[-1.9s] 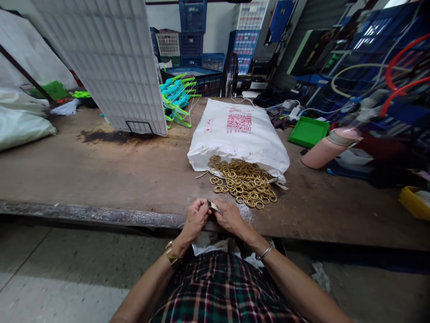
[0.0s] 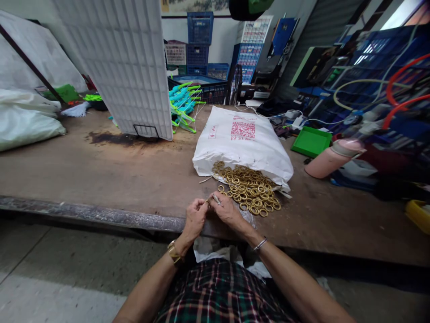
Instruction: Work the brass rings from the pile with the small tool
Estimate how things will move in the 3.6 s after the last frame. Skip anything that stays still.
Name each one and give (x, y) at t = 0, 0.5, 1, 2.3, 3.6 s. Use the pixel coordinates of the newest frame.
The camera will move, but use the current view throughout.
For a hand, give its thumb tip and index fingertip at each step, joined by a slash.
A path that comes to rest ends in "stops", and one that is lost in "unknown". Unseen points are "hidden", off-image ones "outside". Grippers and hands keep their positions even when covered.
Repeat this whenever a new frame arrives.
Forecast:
small metal tool with pale handle: (216, 198) (218, 198) (213, 207) (214, 198) (220, 201)
small bunch of brass rings: (205, 206) (206, 211) (207, 209) (200, 214) (203, 220)
left hand: (211, 202)/(208, 206) (209, 204)/(208, 208) (210, 204)/(208, 208) (202, 199)/(205, 206) (210, 209)/(206, 211)
right hand: (210, 199)/(211, 205) (212, 200)/(213, 205) (216, 211)/(213, 211) (208, 203)/(206, 210) (212, 206)/(210, 208)

